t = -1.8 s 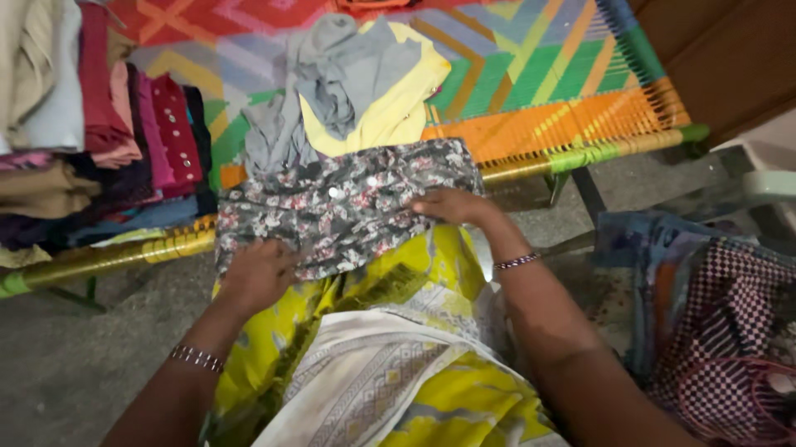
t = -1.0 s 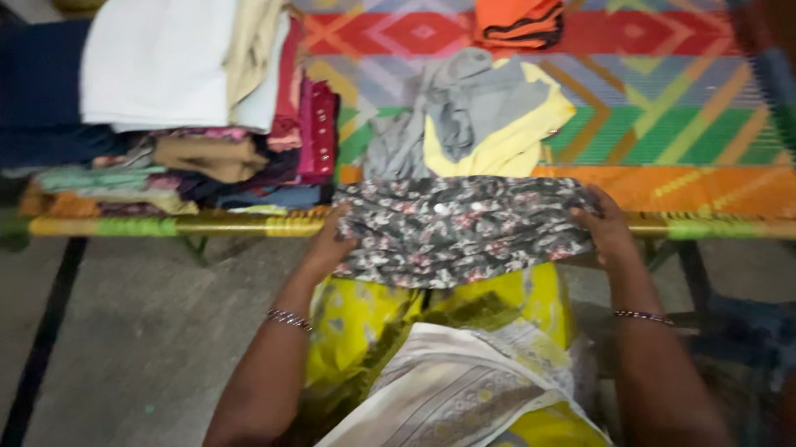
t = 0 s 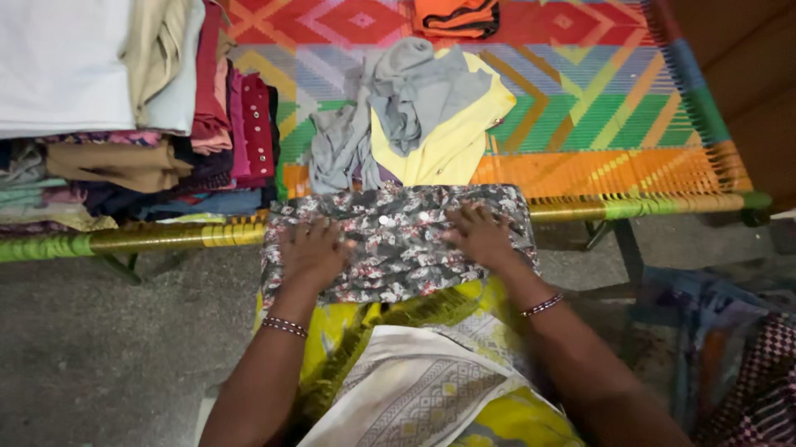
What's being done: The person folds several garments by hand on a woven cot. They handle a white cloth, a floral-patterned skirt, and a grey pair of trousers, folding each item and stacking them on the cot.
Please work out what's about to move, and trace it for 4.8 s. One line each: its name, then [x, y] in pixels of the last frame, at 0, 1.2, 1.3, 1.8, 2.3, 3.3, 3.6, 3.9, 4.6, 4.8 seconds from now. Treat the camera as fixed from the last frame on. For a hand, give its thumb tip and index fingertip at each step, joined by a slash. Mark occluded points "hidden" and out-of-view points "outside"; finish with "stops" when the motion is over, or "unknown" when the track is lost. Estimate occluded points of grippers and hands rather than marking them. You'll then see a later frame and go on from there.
dark floral-patterned skirt: [396, 243] [483, 204] [495, 232] [477, 220] [475, 223] [579, 162] [476, 239] [466, 254] [465, 246] [465, 240]
left hand: [346, 243]/[335, 220] [521, 201]/[500, 126] [535, 203]/[535, 137] [483, 284]/[489, 232] [487, 295]/[497, 247] [451, 209]/[462, 196] [415, 221]/[422, 228] [418, 232]/[410, 217] [424, 230]/[431, 234] [415, 224]/[429, 235]
right hand: [445, 234]/[452, 208] [588, 175]/[529, 171] [578, 181]/[533, 184] [534, 241]/[530, 234] [519, 219]/[519, 220] [579, 194]/[577, 146] [419, 286]/[420, 274] [455, 227]/[459, 200] [442, 243]/[448, 216] [433, 277]/[421, 250]

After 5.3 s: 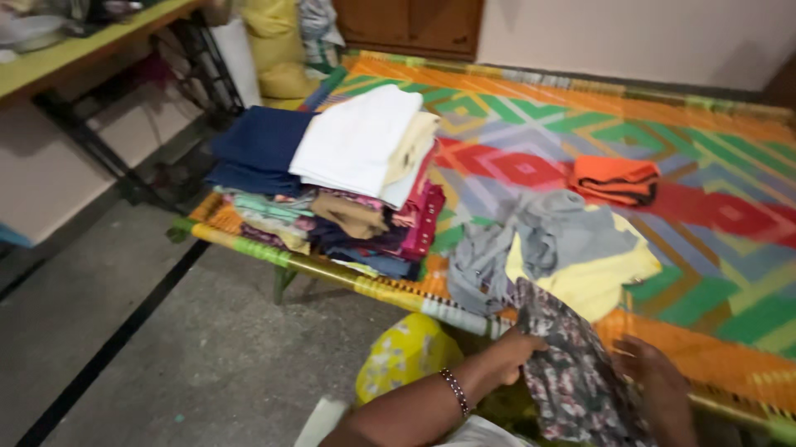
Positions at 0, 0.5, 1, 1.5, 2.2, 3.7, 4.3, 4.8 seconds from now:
dark floral-patterned skirt: [575, 372] [360, 246] [233, 62] [290, 137] [281, 140] stops
light grey garment: [537, 242] [537, 242] [537, 242] [537, 242] [537, 242] [549, 248] [533, 315] [493, 321]
left hand: [547, 344]/[550, 329] [330, 235]/[334, 229] [232, 76]/[225, 70] [280, 156]/[253, 154] [316, 146]/[309, 147] [472, 263]/[474, 253] [377, 336]/[391, 327] [397, 309]/[402, 301]
right hand: [649, 350]/[628, 342] [587, 325]/[570, 333] [529, 317]/[519, 319] unknown

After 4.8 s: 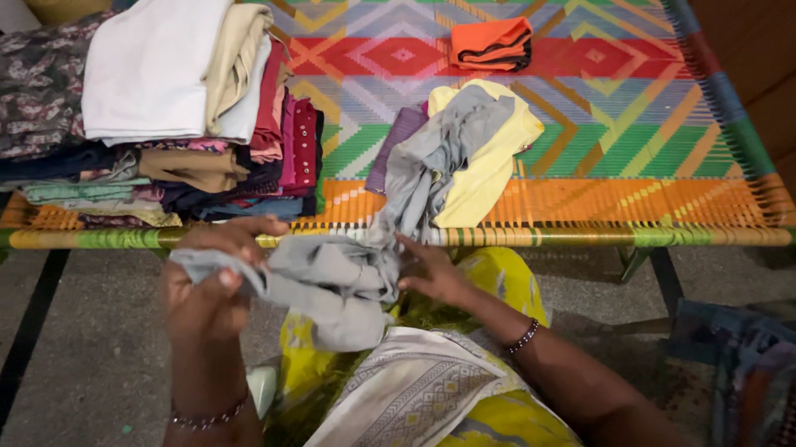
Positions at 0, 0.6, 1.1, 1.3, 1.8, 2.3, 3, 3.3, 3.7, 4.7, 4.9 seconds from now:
light grey garment: [379, 236] [392, 220] [401, 209] [401, 208] [376, 202] [376, 196] [345, 267] [252, 313] [383, 151] [509, 200] [504, 199]
left hand: [235, 276]/[240, 264] [347, 263]/[338, 238] [385, 240]/[363, 218] [369, 237]/[357, 232] [304, 213]/[291, 205] [344, 259]/[345, 246] [243, 288]/[245, 242] [126, 323]/[112, 281] [195, 211]/[216, 148] [345, 225]/[354, 209] [343, 210]/[344, 200]
right hand: [402, 286]/[404, 234] [388, 286]/[393, 239] [378, 363]/[349, 338] [387, 341]/[362, 315] [430, 287]/[418, 258] [426, 283]/[415, 253] [382, 279]/[361, 225] [381, 331]/[366, 300] [565, 122]/[560, 104] [487, 248]/[490, 233] [433, 258]/[445, 243]

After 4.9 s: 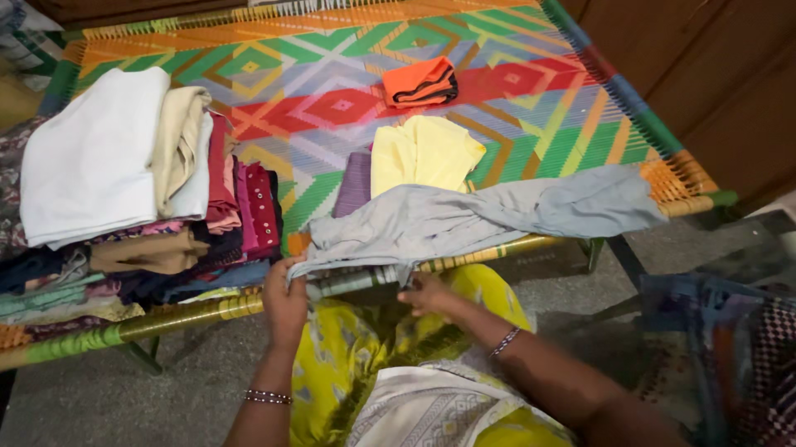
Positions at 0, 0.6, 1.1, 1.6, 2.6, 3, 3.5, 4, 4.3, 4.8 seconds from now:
light grey garment: [454, 223] [448, 224] [445, 235] [440, 247] [445, 246] [441, 243] [450, 248] [441, 251] [444, 255] [459, 252]
left hand: [301, 269]/[300, 259] [297, 274]/[296, 266] [276, 284]/[275, 276] [311, 343]/[317, 330] [283, 322]/[295, 301] [298, 319]/[307, 300] [297, 310]/[293, 297] [294, 299]/[298, 294] [267, 290]/[281, 312] [300, 294]/[354, 304]
right hand: [402, 294]/[411, 277] [409, 277]/[408, 274] [520, 260]/[511, 240] [628, 213]/[629, 209] [476, 246]/[474, 226] [348, 326]/[335, 282] [356, 259]/[345, 256] [325, 325]/[315, 283] [335, 275]/[332, 274] [331, 316]/[327, 320]

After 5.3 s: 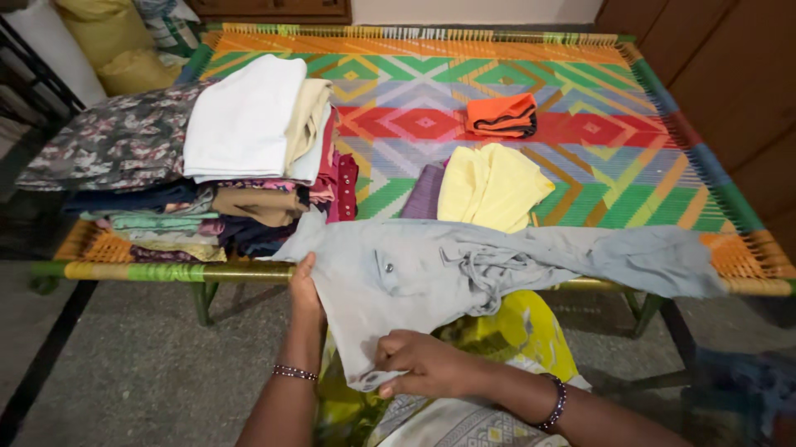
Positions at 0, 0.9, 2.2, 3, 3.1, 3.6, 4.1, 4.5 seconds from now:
light grey garment: [485, 267] [499, 256] [501, 257] [497, 255] [501, 255] [492, 252] [503, 249] [479, 257]
left hand: [314, 256]/[330, 253] [324, 262]/[323, 243] [325, 281]/[326, 269] [333, 281]/[328, 259] [334, 282]/[328, 263] [337, 283]/[328, 261] [336, 288]/[329, 279] [336, 283]/[333, 271]
right hand: [385, 400]/[380, 385] [356, 231]/[331, 223] [394, 202]/[381, 189] [378, 215]/[375, 210] [373, 210]/[373, 206] [353, 255]/[358, 252] [373, 209]/[374, 204] [348, 391]/[324, 388]

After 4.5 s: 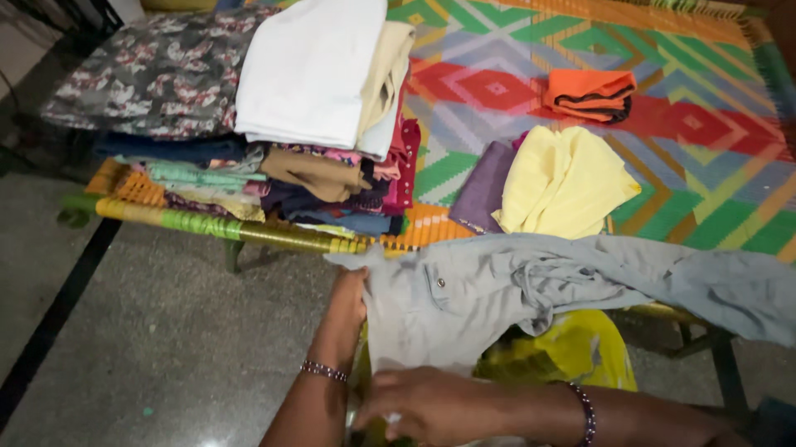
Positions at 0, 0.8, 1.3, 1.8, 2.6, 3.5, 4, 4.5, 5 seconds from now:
light grey garment: [547, 279] [576, 279] [575, 277] [583, 280] [554, 277] [494, 233] [460, 265] [458, 274] [503, 254]
left hand: [368, 267]/[366, 253] [384, 265]/[388, 235] [408, 263]/[393, 236] [387, 263]/[387, 242] [379, 264]/[372, 238] [417, 176]/[413, 105] [313, 225]/[304, 194] [275, 240]/[266, 219] [274, 235]/[268, 221]
right hand: [390, 431]/[362, 421] [418, 200]/[408, 194] [409, 211]/[394, 196] [429, 189]/[415, 176] [411, 290]/[407, 238] [573, 293]/[591, 288] [659, 286]/[698, 310] [613, 270]/[633, 268] outside

